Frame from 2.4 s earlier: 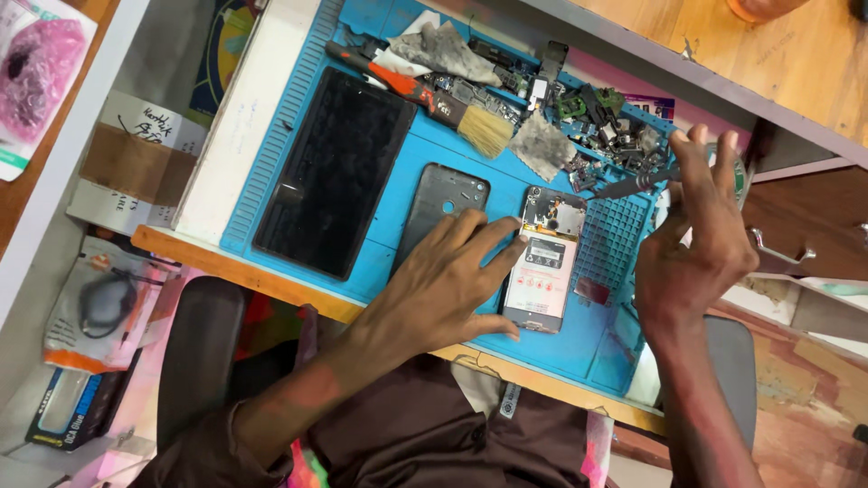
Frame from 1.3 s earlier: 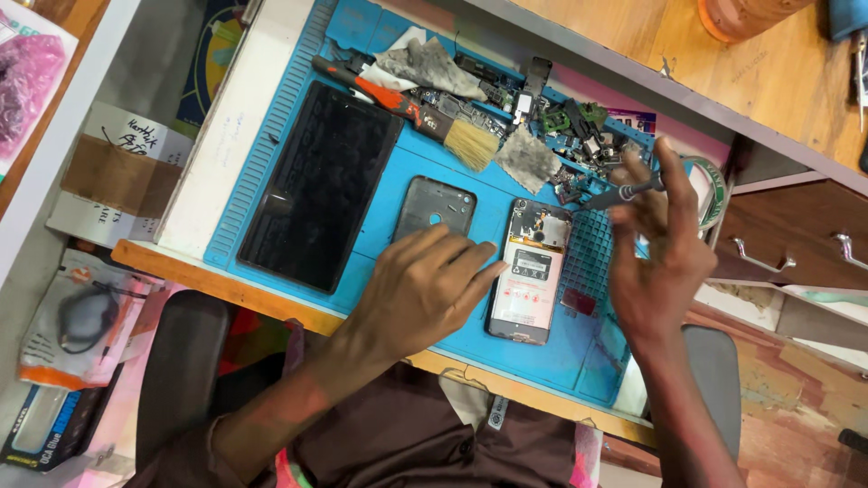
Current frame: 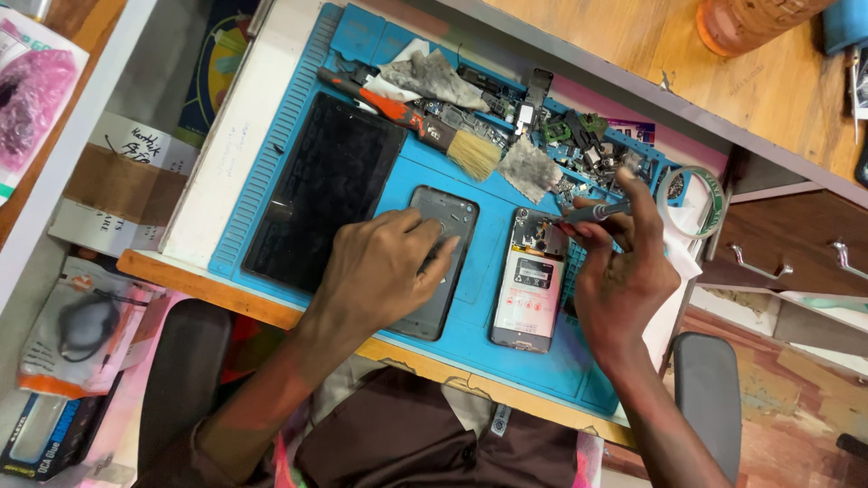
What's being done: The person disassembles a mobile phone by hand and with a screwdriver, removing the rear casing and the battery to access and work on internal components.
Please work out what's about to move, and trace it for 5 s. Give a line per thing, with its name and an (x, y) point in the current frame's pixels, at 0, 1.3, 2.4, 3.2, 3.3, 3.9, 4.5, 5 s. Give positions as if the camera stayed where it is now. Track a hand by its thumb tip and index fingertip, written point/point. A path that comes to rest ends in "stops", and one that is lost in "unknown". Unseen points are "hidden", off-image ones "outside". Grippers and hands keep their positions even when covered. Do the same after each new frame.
grey precision screwdriver: (597, 211) (587, 208) (594, 209) (563, 243) (604, 224) (564, 224) (532, 234) (545, 229)
left hand: (452, 245)/(429, 242) (453, 235)/(430, 240) (453, 232)/(434, 237) (488, 279)/(471, 269) (480, 267)/(465, 256) (445, 251)/(422, 245) (430, 203)/(418, 197) (432, 203)/(420, 198)
right hand: (596, 217)/(630, 173) (601, 220)/(607, 175) (625, 222)/(627, 164) (558, 248)/(622, 188) (588, 231)/(661, 177) (563, 231)/(609, 174) (530, 240)/(542, 215) (572, 231)/(559, 191)

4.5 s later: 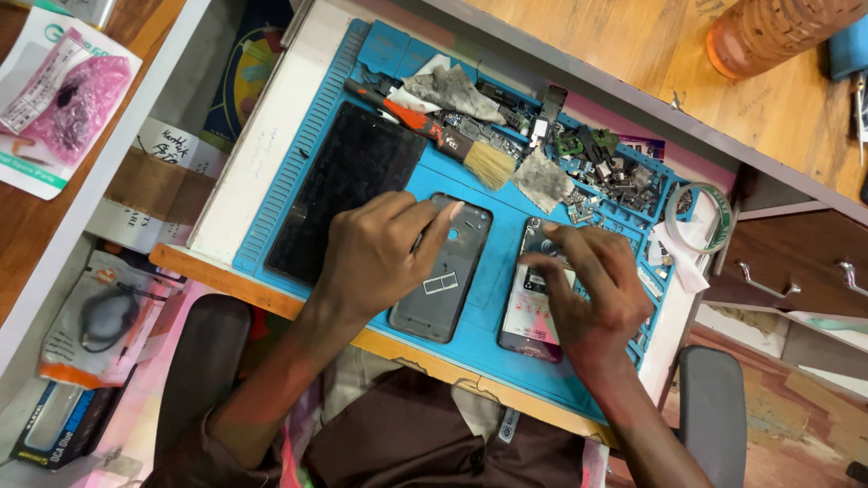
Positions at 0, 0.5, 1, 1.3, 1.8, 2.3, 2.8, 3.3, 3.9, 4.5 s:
grey precision screwdriver: (548, 247) (561, 242) (564, 244) (566, 241) (549, 252) (621, 206) (616, 205) (602, 202) (576, 210) (579, 210)
left hand: (452, 215)/(440, 210) (453, 215)/(441, 210) (463, 231)/(452, 226) (465, 237)/(456, 229) (492, 287)/(474, 272) (468, 269)/(436, 265) (470, 267)/(440, 262) stops
right hand: (545, 253)/(558, 229) (586, 245)/(575, 206) (595, 254)/(581, 210) (590, 256)/(594, 205) (546, 262)/(601, 198) (618, 211)/(682, 157) (608, 212)/(671, 160) (594, 213)/(644, 167) (616, 219)/(602, 172) (605, 211)/(607, 169)

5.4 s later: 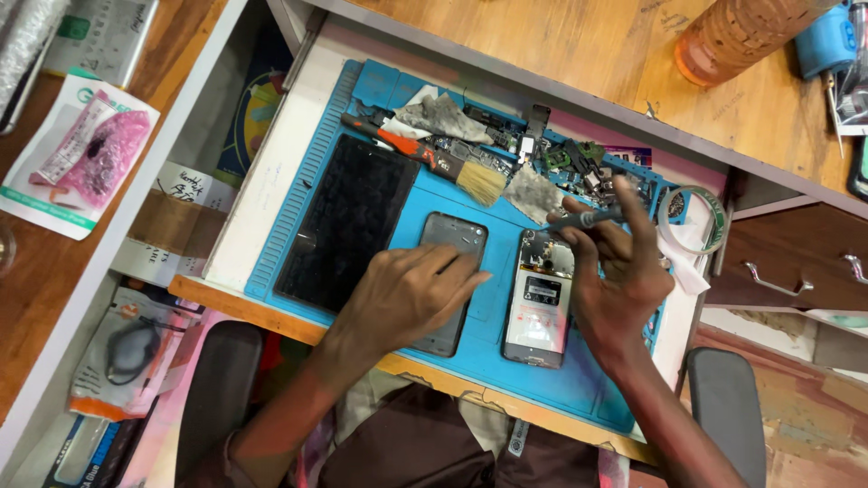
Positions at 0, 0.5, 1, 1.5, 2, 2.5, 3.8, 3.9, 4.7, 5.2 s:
grey precision screwdriver: (586, 220) (568, 240) (577, 223) (553, 229) (552, 226) (555, 230) (641, 334) (621, 334) (584, 337) (567, 351)
left hand: (481, 278)/(461, 270) (482, 282)/(463, 273) (472, 272)/(443, 275) (470, 271)/(443, 276) (470, 273)/(447, 270) (471, 273)/(443, 271) (470, 291)/(449, 263) (475, 293)/(455, 271) (518, 376)/(511, 338) (517, 373)/(511, 335)
right hand: (571, 226)/(617, 175) (564, 246)/(621, 189) (572, 231)/(622, 181) (545, 238)/(569, 200) (587, 224)/(569, 188) (593, 237)/(574, 194) (631, 341)/(677, 294) (617, 344)/(664, 293) (587, 348)/(617, 301) (562, 359)/(588, 330)

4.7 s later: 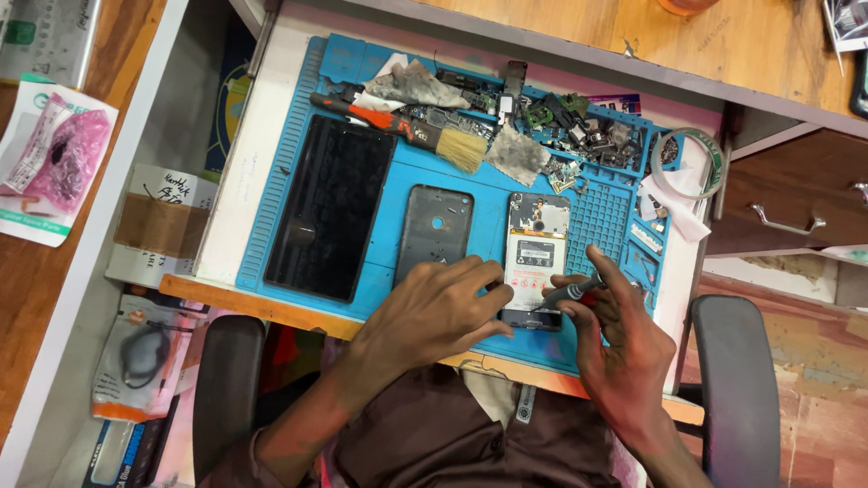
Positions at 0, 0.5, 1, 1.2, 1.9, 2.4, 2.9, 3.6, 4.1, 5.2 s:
grey precision screwdriver: (570, 291) (551, 308) (541, 317) (542, 311) (536, 319) (538, 316) (539, 316) (592, 288) (582, 299) (583, 320)
left hand: (506, 338)/(496, 302) (505, 336)/(496, 299) (506, 334)/(496, 299) (513, 330)/(504, 301) (515, 333)/(511, 308) (518, 334)/(510, 309) (500, 316)/(505, 309) (448, 246)/(425, 236) (468, 259)/(453, 248) (517, 332)/(520, 295)
right hand: (574, 303)/(599, 250) (548, 317)/(569, 284) (585, 314)/(566, 293) (596, 306)/(565, 290) (575, 320)/(555, 300) (580, 313)/(559, 294) (557, 317)/(568, 290) (600, 296)/(615, 244) (592, 305)/(598, 264) (622, 325)/(604, 298)

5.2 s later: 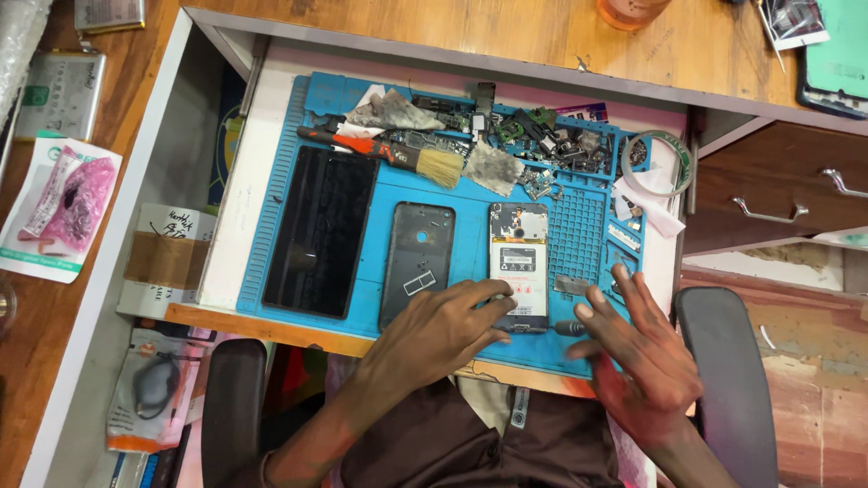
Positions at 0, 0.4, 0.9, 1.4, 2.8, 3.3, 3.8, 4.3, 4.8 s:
grey precision screwdriver: (570, 328) (571, 329) (570, 329) (575, 326) (555, 318) (547, 324) (541, 333) stops
left hand: (509, 345)/(509, 309) (508, 345)/(508, 309) (506, 344)/(506, 310) (529, 355)/(527, 332) (441, 263)/(426, 245) (444, 268)/(432, 254) (495, 333)/(494, 318) (523, 350)/(518, 329) (525, 345)/(520, 333)
right hand: (609, 330)/(585, 305) (620, 333)/(587, 307) (617, 333)/(590, 301) (591, 334)/(619, 284) (579, 320)/(574, 283) (566, 327)/(561, 295) (579, 339)/(557, 313) stops

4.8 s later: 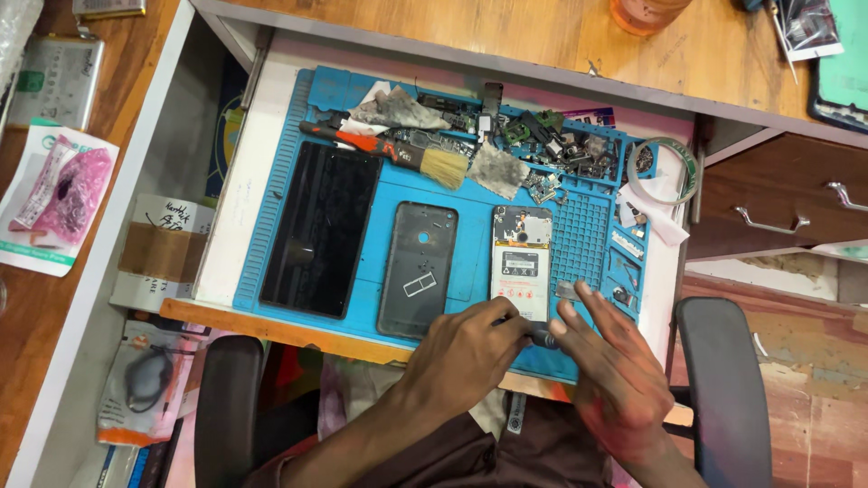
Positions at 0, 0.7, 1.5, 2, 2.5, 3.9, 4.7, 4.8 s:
grey precision screwdriver: (541, 333) (568, 323) (542, 326) (538, 328) (528, 337) (534, 339) (545, 336) (549, 332)
left hand: (526, 345)/(521, 332) (499, 320)/(508, 313) (447, 258)/(433, 255) (503, 338)/(502, 312) (501, 343)/(513, 330) (500, 343)/(508, 331) (490, 344)/(496, 338) (489, 345)/(492, 338)
right hand: (578, 344)/(558, 321) (583, 336)/(617, 288) (551, 334)/(570, 285) (553, 335)/(562, 294) (563, 339)/(541, 320) (567, 340)/(554, 320) (553, 342)/(581, 303) (556, 338)/(589, 295)

